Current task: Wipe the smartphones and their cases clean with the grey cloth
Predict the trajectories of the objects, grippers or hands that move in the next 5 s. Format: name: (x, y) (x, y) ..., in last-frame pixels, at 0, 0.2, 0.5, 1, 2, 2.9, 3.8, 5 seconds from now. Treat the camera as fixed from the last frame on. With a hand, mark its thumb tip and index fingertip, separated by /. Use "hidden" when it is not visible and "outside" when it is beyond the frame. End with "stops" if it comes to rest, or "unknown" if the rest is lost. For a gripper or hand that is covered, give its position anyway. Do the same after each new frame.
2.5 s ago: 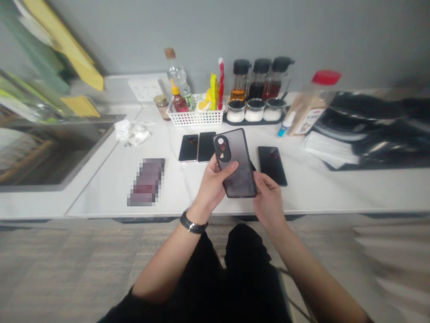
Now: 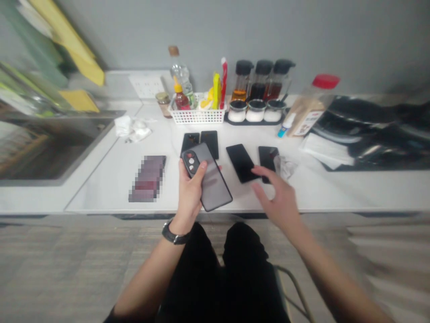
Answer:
translucent dark phone case: (208, 177) (218, 177) (211, 177) (207, 178) (214, 177) hidden (224, 185) hidden
black smartphone: (243, 162) (243, 162) (243, 162) (243, 162) (233, 172) (230, 181) (224, 179) (224, 176)
left hand: (207, 161)/(197, 157) (214, 164)/(204, 160) (202, 162)/(215, 161) (192, 165)/(213, 163) (201, 166)/(216, 161) unknown
right hand: (252, 185)/(252, 168) (223, 193)/(220, 186) (213, 198)/(217, 174) (219, 203)/(208, 178) (229, 172)/(229, 158) (231, 168)/(231, 159) (234, 194)/(230, 204) (282, 162)/(279, 159)

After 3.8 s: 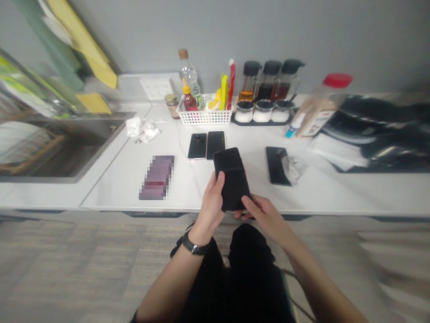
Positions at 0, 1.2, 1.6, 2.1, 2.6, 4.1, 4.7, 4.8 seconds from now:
grey cloth: (294, 169) (298, 164) (226, 181) (230, 188) (229, 179) (228, 177) (230, 190) (241, 178)
left hand: (227, 172)/(230, 168) (217, 165)/(235, 161) (222, 167)/(243, 168) (222, 167)/(241, 167) (223, 166)/(245, 168) unknown
right hand: (243, 194)/(238, 204) (292, 163)/(288, 160) (219, 206)/(219, 178) (221, 228)/(223, 182) (218, 227)/(224, 180) (213, 223)/(222, 180) (221, 225)/(225, 187) (226, 214)/(233, 181)

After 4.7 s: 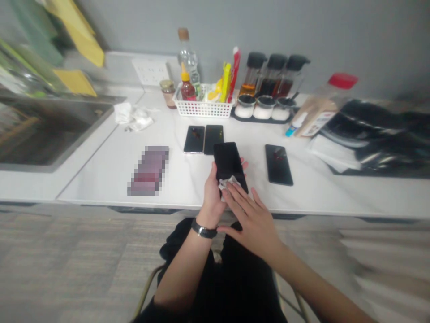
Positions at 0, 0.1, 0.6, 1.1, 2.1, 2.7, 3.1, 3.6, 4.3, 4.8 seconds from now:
black smartphone: (230, 168) (230, 169) (209, 166) (239, 137) (235, 140) (239, 138) stops
blue-backed smartphone: (279, 164) (279, 164) (279, 164) (279, 164) (279, 164) (289, 162) (264, 150) (233, 145) (252, 165) (241, 173)
grey cloth: (229, 187) (240, 175) (235, 181) (233, 185) (233, 185) (233, 185) (233, 185) (235, 187) (243, 175) (245, 188)
left hand: (217, 160)/(239, 160) (217, 161)/(239, 159) (196, 154)/(209, 148) (234, 130)/(234, 124) (208, 126)/(211, 119) (225, 128)/(230, 125) (266, 140)/(263, 138) (223, 129)/(244, 133) (239, 155)/(262, 159) (231, 158)/(251, 160)
right hand: (217, 223)/(224, 183) (224, 211)/(232, 177) (240, 193)/(231, 185) (244, 148)/(238, 147) (242, 144)/(244, 143) (283, 171)/(285, 159) (267, 166)/(262, 151) (229, 190)/(230, 178) (235, 189)/(241, 165) (223, 234)/(241, 176)

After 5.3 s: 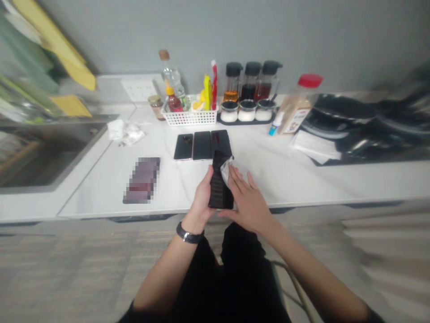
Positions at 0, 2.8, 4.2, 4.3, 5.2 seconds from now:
blue-backed smartphone: (222, 180) (226, 173) (235, 163) (233, 164) (216, 161)
grey cloth: (228, 172) (217, 174) (247, 150) (240, 150) (222, 177)
left hand: (213, 165)/(230, 164) (211, 159)/(229, 157) (227, 151)/(241, 151) (224, 149)/(241, 147) (202, 155)/(226, 152)
right hand: (209, 216)/(222, 169) (203, 233)/(213, 176) (244, 150)/(240, 146) (236, 159)/(234, 146) (212, 218)/(216, 173)

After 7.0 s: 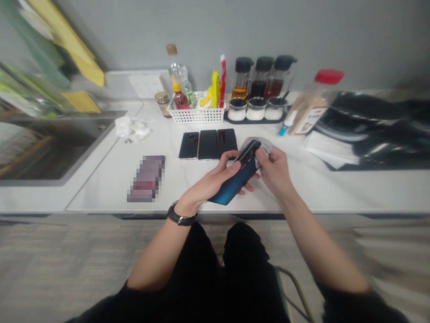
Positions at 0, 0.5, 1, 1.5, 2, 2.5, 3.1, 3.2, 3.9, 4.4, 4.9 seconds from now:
blue-backed smartphone: (234, 174) (227, 163) (226, 160) (225, 157) (228, 158) (223, 156) (227, 163) (217, 155) (224, 168) (219, 166) (226, 165)
grey cloth: hidden (242, 150) (230, 167) (242, 167) (244, 169) (237, 179) (241, 171) (240, 180) (238, 188) (227, 204) (230, 191)
left hand: (244, 161)/(245, 155) (221, 148)/(224, 140) unknown

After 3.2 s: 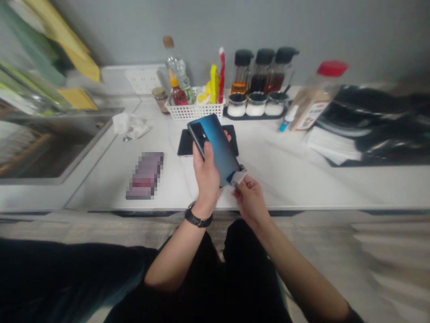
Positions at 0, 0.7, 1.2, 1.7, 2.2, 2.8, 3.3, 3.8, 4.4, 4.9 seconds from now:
blue-backed smartphone: (215, 151) (223, 164) (218, 162) (224, 161) (231, 187) (227, 175) (216, 158) (226, 162) (241, 169) (238, 178)
grey cloth: (239, 177) (236, 184) (226, 200) (228, 188) (247, 154) (232, 188) (221, 210) (228, 188) (262, 186) (265, 173)
left hand: (211, 142)/(209, 131) (205, 140)/(225, 142) (201, 143)/(227, 144) (218, 146)/(240, 152) (235, 160)/(242, 155) (215, 149)/(241, 154) (205, 144)/(231, 147) unknown
right hand: (231, 174)/(231, 177) (239, 192)/(228, 191) (224, 210)/(211, 186) (222, 202)/(216, 179) (239, 176)/(229, 159) (223, 222)/(223, 175) (209, 245)/(216, 185) (209, 231)/(216, 174) (274, 173)/(247, 165) (262, 175)/(252, 170)

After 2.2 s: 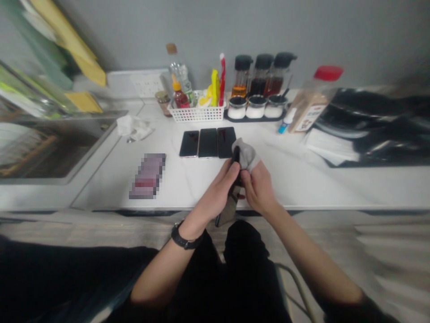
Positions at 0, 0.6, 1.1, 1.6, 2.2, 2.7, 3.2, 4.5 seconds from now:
blue-backed smartphone: (230, 187) (227, 176) (216, 159) (226, 163) (240, 170) (238, 178) (234, 186) (220, 157)
grey cloth: (246, 155) (232, 188) (222, 209) (228, 188) (260, 186) (263, 173) (259, 180) (250, 179)
left hand: (234, 160)/(241, 156) (215, 151)/(241, 156) (206, 146)/(231, 149) unknown
right hand: (239, 176)/(229, 160) (223, 220)/(223, 175) (210, 242)/(216, 185) (210, 228)/(216, 174) (272, 174)/(246, 166) (261, 175)/(251, 171) (258, 172)/(256, 186) (244, 169)/(242, 175)

